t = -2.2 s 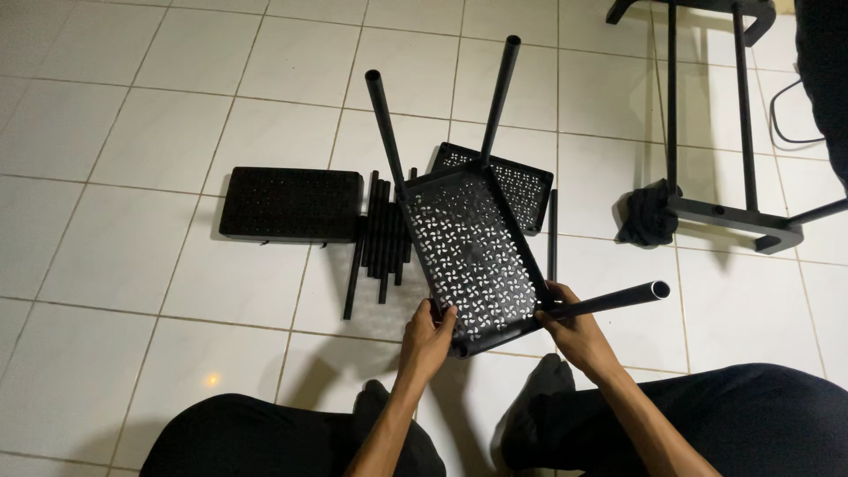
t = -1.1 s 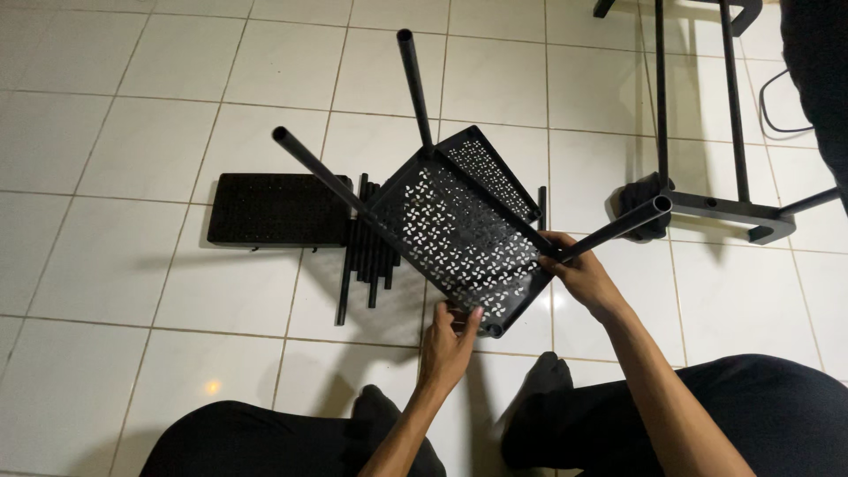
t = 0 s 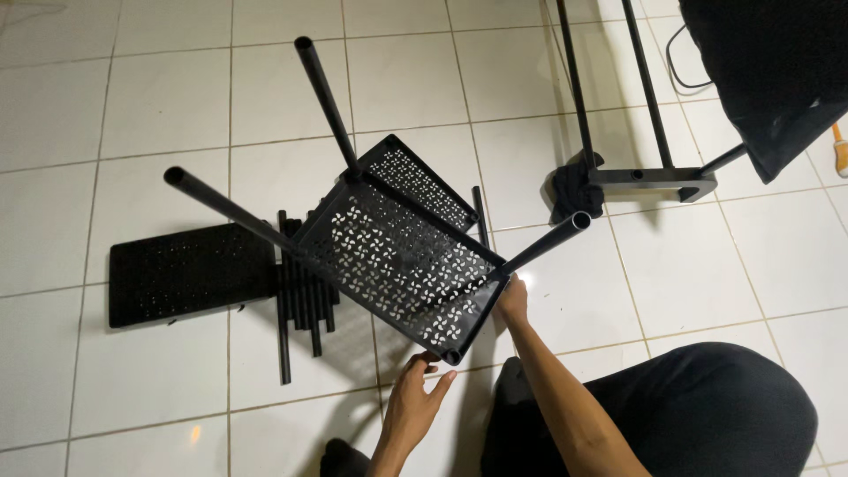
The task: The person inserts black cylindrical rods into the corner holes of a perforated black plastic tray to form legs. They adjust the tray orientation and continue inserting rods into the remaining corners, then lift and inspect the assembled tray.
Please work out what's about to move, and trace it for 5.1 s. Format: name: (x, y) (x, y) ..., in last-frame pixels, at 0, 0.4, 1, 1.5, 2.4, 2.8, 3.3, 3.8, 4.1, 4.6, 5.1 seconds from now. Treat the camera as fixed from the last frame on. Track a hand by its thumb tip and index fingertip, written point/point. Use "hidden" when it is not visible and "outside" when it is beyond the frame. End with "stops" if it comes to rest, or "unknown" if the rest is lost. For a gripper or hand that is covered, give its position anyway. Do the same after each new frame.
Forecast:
black perforated tray with legs: (400, 265) (403, 266) (401, 275) (388, 291) (396, 273) (405, 269) (403, 266) stops
black cylindrical rod: (484, 236) (490, 239) (588, 310) (457, 469) (494, 365) (514, 330) (485, 352) (474, 374) (472, 369) (448, 395) (440, 398)
left hand: (454, 372)/(439, 354) (452, 367)/(439, 367) (446, 375)/(437, 365) (477, 410)/(480, 397) (470, 382)/(466, 376) (438, 355)/(423, 369) (457, 361)/(440, 341) (462, 365)/(447, 344) (465, 367)/(446, 344) (453, 365)/(425, 337) (458, 363)/(452, 344)
right hand: (495, 280)/(500, 275) (499, 278)/(503, 280) (634, 274)/(646, 275) (523, 345)/(534, 337) (493, 357)/(483, 353) (517, 315)/(513, 310) (492, 342)/(486, 329) (486, 372)/(474, 356) (486, 366)/(476, 352) (461, 390)/(452, 368) (470, 393)/(460, 362)

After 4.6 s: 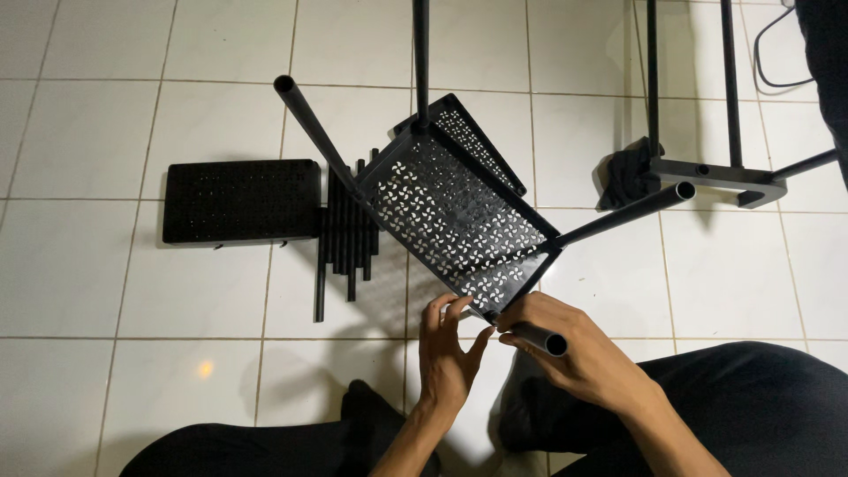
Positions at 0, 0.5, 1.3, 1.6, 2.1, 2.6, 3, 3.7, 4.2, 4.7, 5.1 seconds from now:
black perforated tray with legs: (456, 220) (458, 218) (450, 215) (450, 220) (446, 231) (442, 255) (447, 249) stops
black cylindrical rod: (529, 333) (535, 325) (533, 335) (531, 328) (540, 326) (577, 323) (575, 335) (576, 326) (590, 376) (587, 369) (544, 350)
left hand: (491, 328)/(468, 295) (497, 326)/(494, 306) (500, 332)/(497, 311) (498, 328)/(498, 310) (454, 293)/(410, 268) (416, 287)/(421, 282) (422, 289)/(436, 285) (485, 318)/(484, 320) (510, 323)/(507, 327) stops
right hand: (507, 347)/(501, 325) (525, 347)/(514, 318) (567, 343)/(572, 363) (576, 330)/(570, 358) (597, 316)/(580, 346) (605, 321)/(600, 339) (571, 319)/(596, 357) (586, 321)/(571, 328) (573, 341)/(557, 288) (588, 295)/(554, 252) (558, 314)/(559, 284)

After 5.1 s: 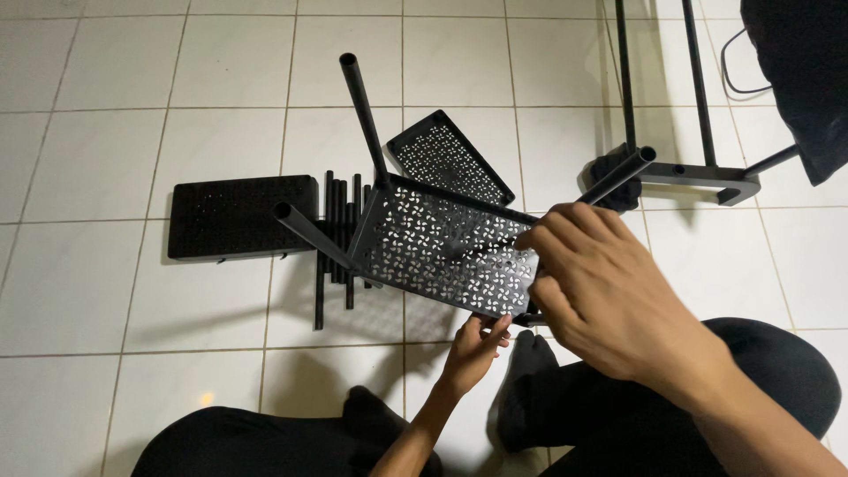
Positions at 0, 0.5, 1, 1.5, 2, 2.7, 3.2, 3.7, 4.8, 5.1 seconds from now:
black perforated tray with legs: (448, 250) (445, 247) (446, 248) (458, 254) (461, 247) (463, 241) (464, 247) stops
black cylindrical rod: (537, 317) (557, 317) (576, 317) (594, 317) (611, 275) (615, 245) (612, 266) (602, 278) (618, 267) (610, 270)
left hand: (509, 318)/(504, 324) (507, 318)/(502, 324) (505, 317)/(502, 322) (423, 290)/(421, 310) (368, 283)/(371, 277) (375, 272)/(376, 260) (377, 280)/(383, 278) (330, 285)/(360, 311) (398, 274)/(377, 272) (388, 283)/(383, 286)
right hand: (547, 281)/(548, 259) (538, 288)/(538, 274) (533, 280)/(534, 272) (583, 298)/(591, 300) (585, 268)/(605, 266) (581, 261)/(588, 252) (589, 248)/(593, 243) (673, 240)/(653, 282) (602, 210)/(583, 215) (553, 247)/(547, 249)

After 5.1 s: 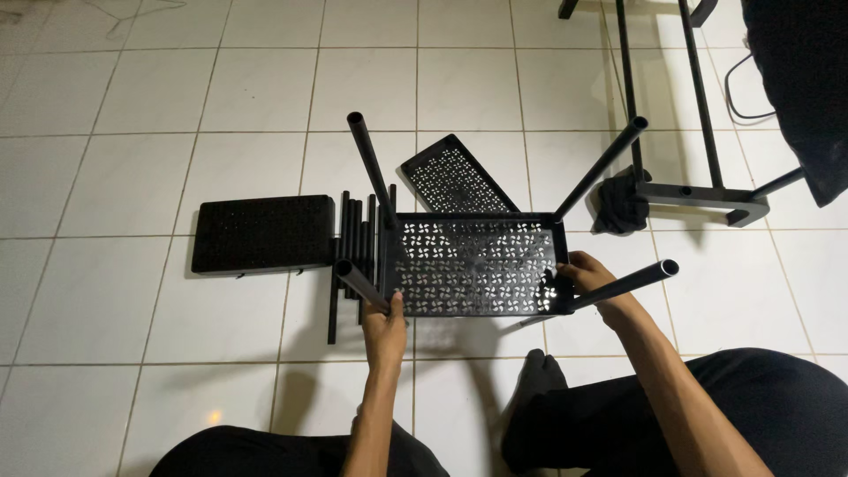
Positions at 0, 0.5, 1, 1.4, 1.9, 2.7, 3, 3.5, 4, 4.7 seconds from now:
black perforated tray with legs: (474, 265) (465, 271) (458, 273) (450, 281) (449, 269) (421, 262) (409, 263) (412, 264) (411, 266) (423, 383)
black cylindrical rod: (620, 286) (605, 299) (590, 313) (554, 368) (529, 359) (399, 348) (352, 357) (349, 367) (347, 372) outside
black perforated tray: (458, 182) (458, 182) (458, 182) (458, 182) (458, 182) (458, 182) (458, 182) (472, 187) (480, 199) (596, 189)
left hand: (399, 298)/(395, 301) (383, 288)/(361, 265) (382, 279)/(347, 265) (388, 296)/(345, 288) (395, 283)/(386, 263) (365, 266)/(363, 245) (353, 281)/(353, 268) (352, 289)/(360, 281) (347, 286)/(355, 280) (315, 319)/(379, 285)
right hand: (563, 264)/(556, 265) (545, 278)/(550, 281) (541, 292)/(549, 292) (541, 295)/(554, 290) (541, 276)/(541, 268) (492, 321)/(491, 289) (488, 338)/(469, 291) (473, 264)/(477, 236) (478, 260)/(489, 248) (575, 148)/(608, 150)

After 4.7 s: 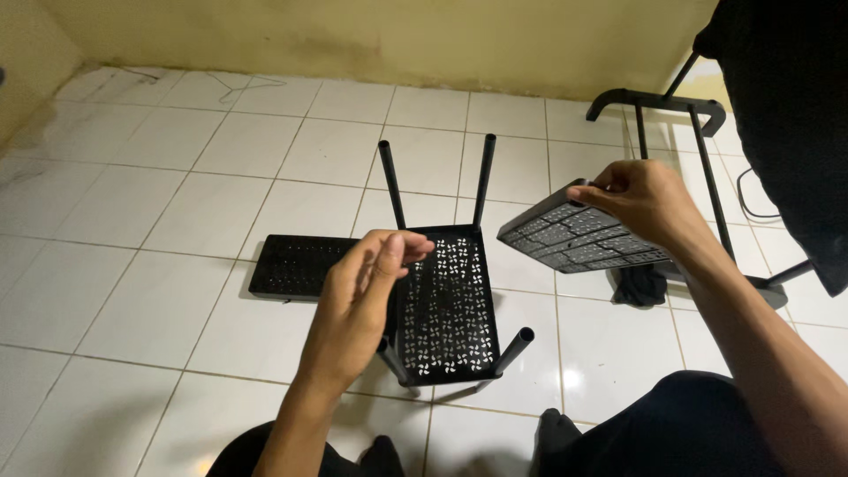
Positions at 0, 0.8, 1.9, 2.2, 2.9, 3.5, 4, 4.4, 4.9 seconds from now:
black perforated tray: (590, 232) (503, 238) (447, 241) (444, 242) (443, 252) (447, 254) (450, 254) (458, 252) (466, 235)
left hand: (394, 239)/(426, 246) (468, 314)/(458, 277) (369, 329)/(379, 271) (365, 339)/(371, 282) (368, 330)/(378, 284) (374, 318)/(388, 298) (346, 371)/(335, 335) (536, 347)/(532, 315) (564, 332)/(553, 310)
right hand: (575, 201)/(602, 208) (462, 387)/(482, 366) (535, 364)/(531, 295) (530, 368)/(524, 295) (533, 362)/(524, 292) (530, 357)/(520, 289) (552, 353)/(506, 337) (534, 365)/(499, 349) (529, 371)/(489, 350)

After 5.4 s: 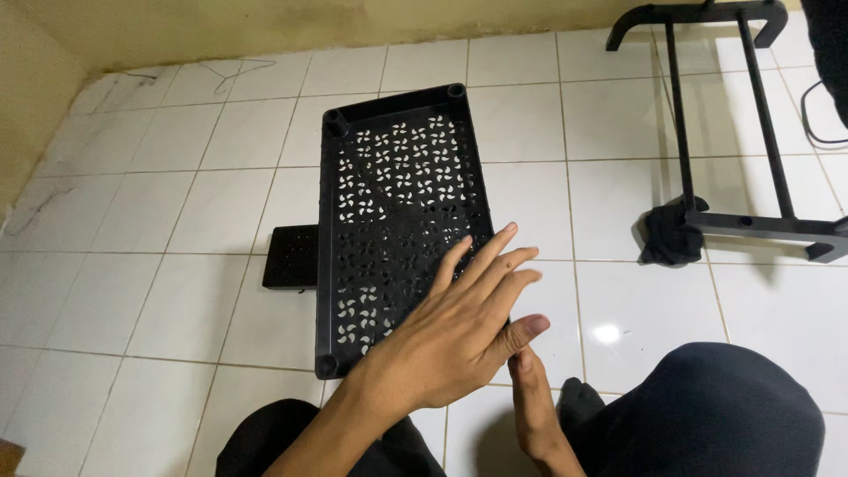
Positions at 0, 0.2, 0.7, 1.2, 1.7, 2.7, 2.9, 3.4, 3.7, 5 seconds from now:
black perforated tray with legs: hidden hidden hidden hidden hidden (394, 289) (413, 284) (416, 293) stops
black perforated tray: (404, 225) (400, 226) (419, 237) (412, 240) (419, 245) (446, 201) (473, 195) (471, 203) (468, 212) (466, 211)
left hand: (543, 316)/(535, 277) (475, 338)/(482, 307) (502, 375)/(509, 361) (504, 369)/(511, 333) (511, 379)/(520, 342) (431, 392)/(439, 337) (457, 347)/(494, 352) (461, 345)/(491, 339) (468, 387)/(472, 352) (476, 364)/(490, 365)
right hand: (515, 358)/(480, 342) (516, 340)/(480, 343) (553, 339)/(495, 326) (536, 367)/(491, 369) (542, 363)/(504, 358) (629, 224)/(602, 242) (652, 232)/(620, 212) (508, 355)/(503, 317) (503, 377)/(494, 334) (510, 379)/(482, 347)

